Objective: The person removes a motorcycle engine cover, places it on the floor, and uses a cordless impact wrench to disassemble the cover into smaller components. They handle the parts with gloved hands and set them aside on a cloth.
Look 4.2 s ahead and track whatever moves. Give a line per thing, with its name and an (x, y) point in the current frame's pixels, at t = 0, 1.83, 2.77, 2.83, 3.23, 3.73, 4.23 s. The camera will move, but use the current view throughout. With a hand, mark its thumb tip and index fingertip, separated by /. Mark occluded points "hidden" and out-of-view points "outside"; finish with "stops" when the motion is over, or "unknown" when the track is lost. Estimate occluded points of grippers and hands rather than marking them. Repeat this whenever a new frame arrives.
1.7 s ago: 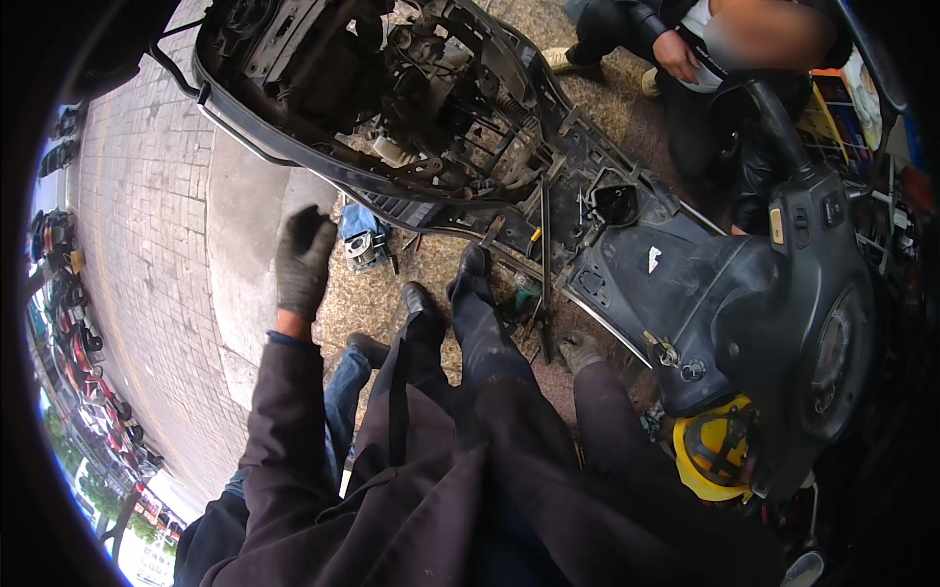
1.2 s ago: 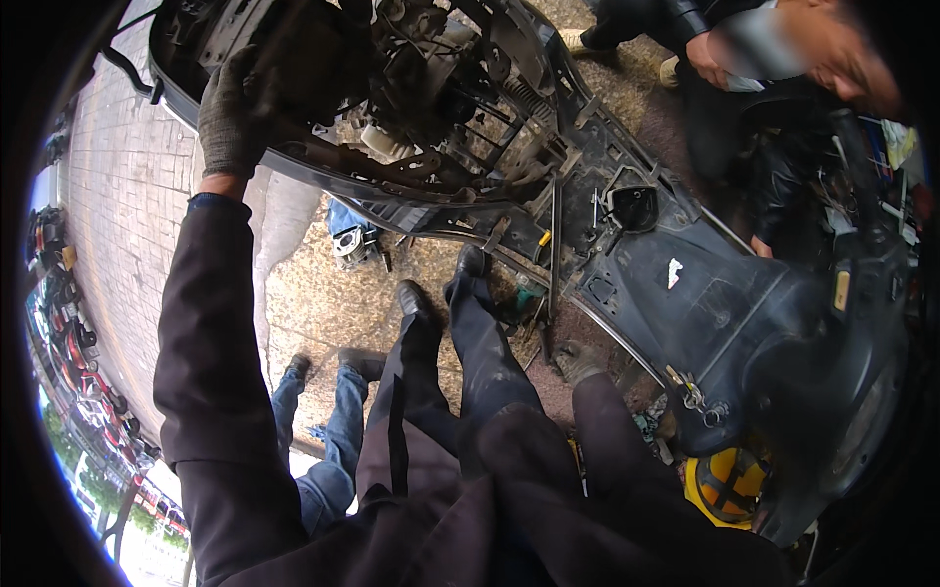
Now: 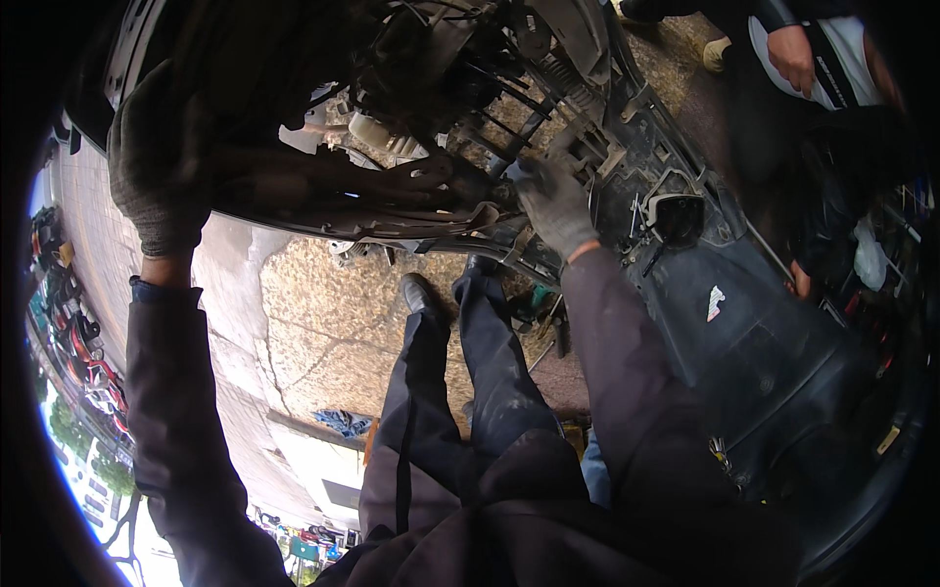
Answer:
left hand: (194, 99)/(168, 66) (189, 107)/(166, 67) (190, 107)/(169, 71) (188, 105)/(168, 69) (198, 87)/(178, 51) (210, 67)/(188, 31) (209, 59)/(185, 26)
right hand: (521, 185)/(520, 168) (460, 109)/(466, 89) (529, 189)/(535, 172) (535, 201)/(542, 183) (555, 288)/(563, 277) (515, 336)/(517, 325) (512, 342)/(517, 333)

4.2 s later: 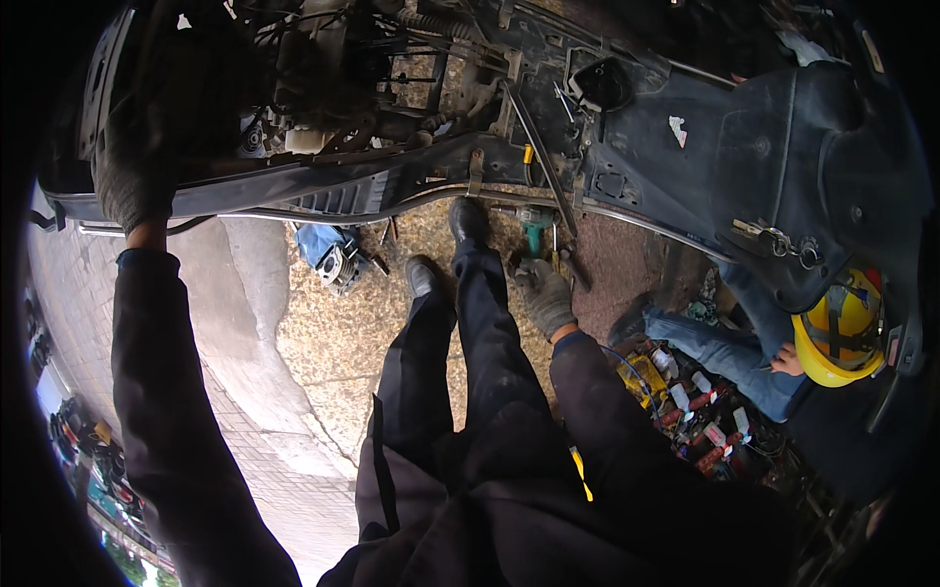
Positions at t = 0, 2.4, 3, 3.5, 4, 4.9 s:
right hand: (521, 273)/(521, 263) (559, 265)/(557, 252) (567, 366)/(567, 353) (584, 411)/(585, 401) (592, 427)/(591, 421) (547, 442)/(547, 433)

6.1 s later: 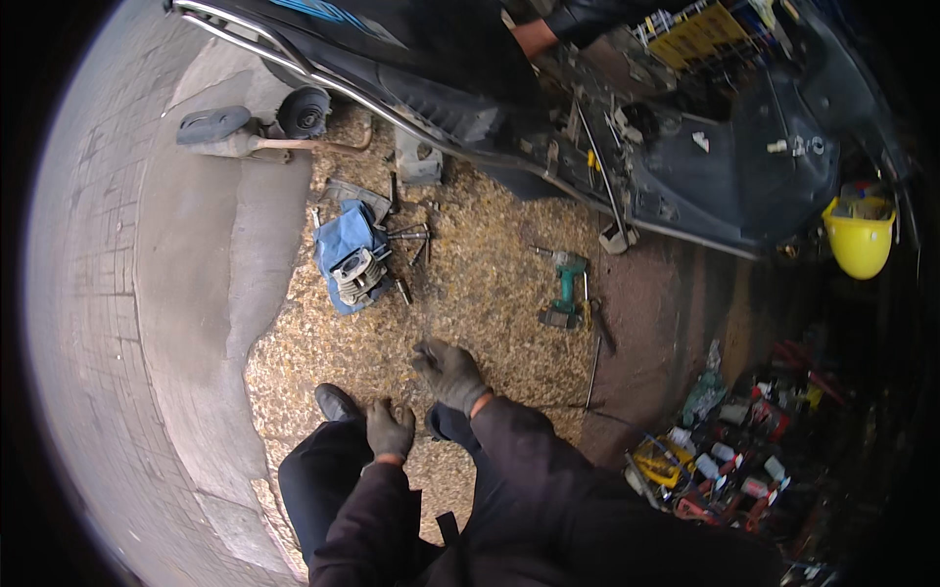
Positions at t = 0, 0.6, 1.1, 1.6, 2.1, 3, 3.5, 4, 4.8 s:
metal engine cylinder head: (357, 274) (357, 274) (357, 274) (360, 269) (353, 252) (346, 253) stops
left hand: (407, 411)/(387, 401) (368, 299)/(360, 281) (355, 310)/(351, 292) (365, 299)/(362, 281) (348, 259)/(342, 247) (321, 266)/(319, 267) (323, 266)/(321, 266) (326, 266)/(322, 268) (317, 257)/(314, 259)
right hand: (415, 366)/(417, 354) (359, 313)/(355, 292) (340, 354)/(333, 328) (393, 278)/(391, 261) (402, 266)/(403, 248) (415, 257)/(416, 244) (411, 261)/(410, 246) stops

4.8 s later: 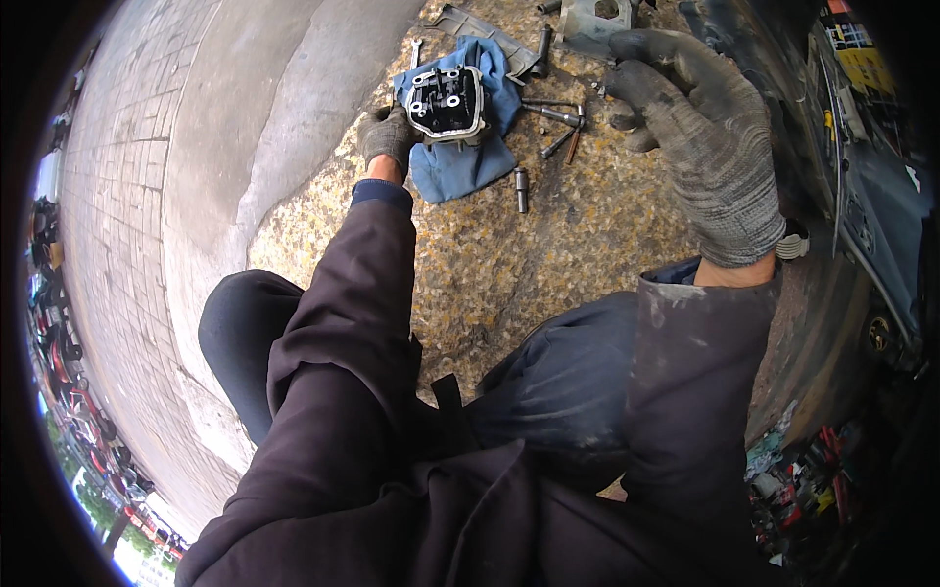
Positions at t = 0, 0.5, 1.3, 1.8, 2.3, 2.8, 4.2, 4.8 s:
green cordless impact wrench: (745, 266) (745, 266) (745, 266) (728, 259) (660, 254) (650, 260) (625, 268) (603, 266)
short steel socket: (715, 213) (715, 213) (715, 213) (708, 211) (623, 227) hidden (546, 232) (546, 232)
long steel socket extension: (554, 114) (554, 114) (554, 114) (554, 114) (554, 114) (554, 114) (581, 202) (561, 172)
left hand: (400, 108)/(396, 113) (391, 104)/(389, 116) (394, 123)/(391, 121) (408, 166)/(403, 170) (602, 234)/(608, 201) (573, 193)/(569, 164) (567, 211)/(574, 186) (575, 209)/(584, 186)
right hand: (621, 77)/(621, 42) (618, 75)/(616, 37) (649, 257)/(645, 254) (722, 261)/(728, 264) (657, 267)/(645, 261) (643, 279)/(626, 270) (605, 278)/(600, 254) (595, 246)/(594, 240)

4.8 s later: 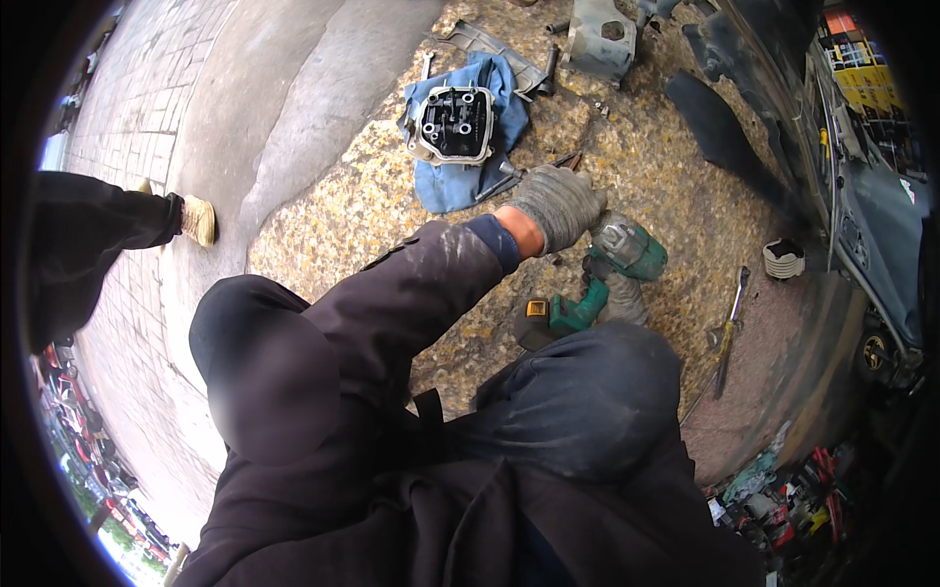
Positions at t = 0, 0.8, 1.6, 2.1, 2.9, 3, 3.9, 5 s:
metal engine cylinder head: (454, 125) (452, 127) (452, 160) (454, 160) (465, 160) (465, 160) (466, 159) (446, 161)
green cordless impact wrench: (605, 274) (598, 237) (588, 240) (588, 250) (596, 252) (596, 253) (601, 241) (609, 242)
long steel socket extension: (564, 188) (540, 154) (515, 176) stops
black rocker arm assembly: (449, 116) (446, 119) (447, 153) (449, 153) (468, 142) (467, 141) (468, 141) (443, 154)
left hand: (577, 223)/(586, 201) (413, 123)/(413, 126) (410, 147)/(412, 143) (426, 135)/(398, 122) (474, 161)/(451, 107) (472, 164)/(452, 108) (467, 163)/(463, 119) (526, 225)/(519, 218)
right hand: (595, 261)/(594, 256) (591, 221)/(589, 213) (570, 235)/(574, 223) (574, 238)/(575, 232) (577, 243)/(577, 232) (576, 243)/(577, 233) (576, 232)/(570, 218) (578, 228)/(570, 224)

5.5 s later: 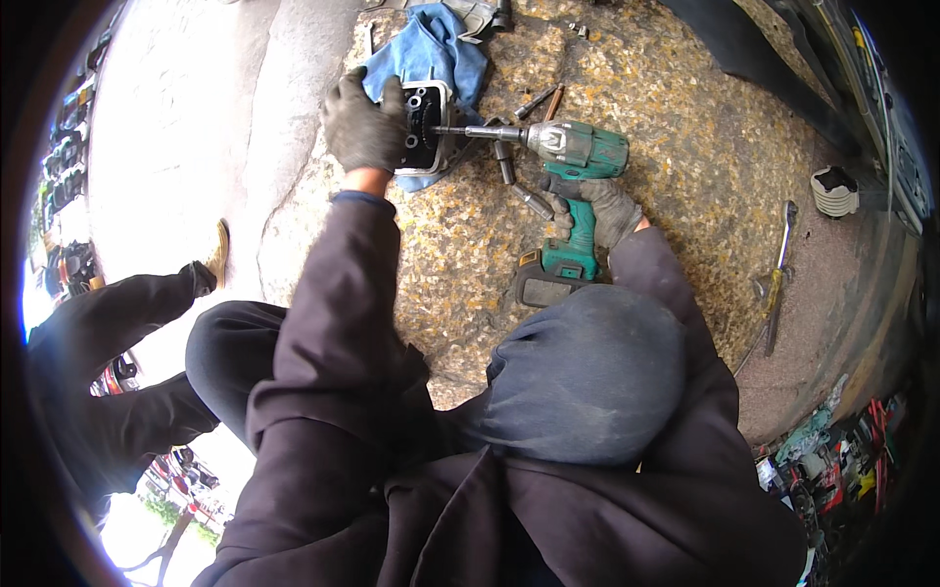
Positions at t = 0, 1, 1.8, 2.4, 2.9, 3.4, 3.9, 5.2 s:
metal engine cylinder head: (420, 128) (417, 120) (423, 119) (396, 130) (396, 132) (414, 127) (411, 121) (434, 121)
green cordless impact wrench: (577, 194) (573, 195) (577, 197) (599, 218) (605, 217) (590, 224) hidden (539, 209)
long steel socket extension: (479, 132) (480, 124) (473, 123) (538, 133) (553, 131) (547, 131) hidden (493, 136)
black rocker arm assembly: (416, 117) (412, 114) (416, 102) (372, 117) (376, 119) (403, 118) (409, 115) (412, 60)
left hand: (398, 85)/(369, 79) (376, 81)/(373, 82) (422, 129)/(386, 90) (382, 140)/(353, 102) (388, 148)/(355, 110) (406, 147)/(368, 115) (385, 134)/(381, 112) (387, 129)/(389, 119)
right hand: (558, 183)/(548, 171) (559, 189)/(549, 172) (567, 199)/(553, 180) (596, 200)/(581, 200) (598, 201)/(597, 196) (589, 187)/(615, 186) (425, 141)/(407, 83) (400, 78)/(415, 45)

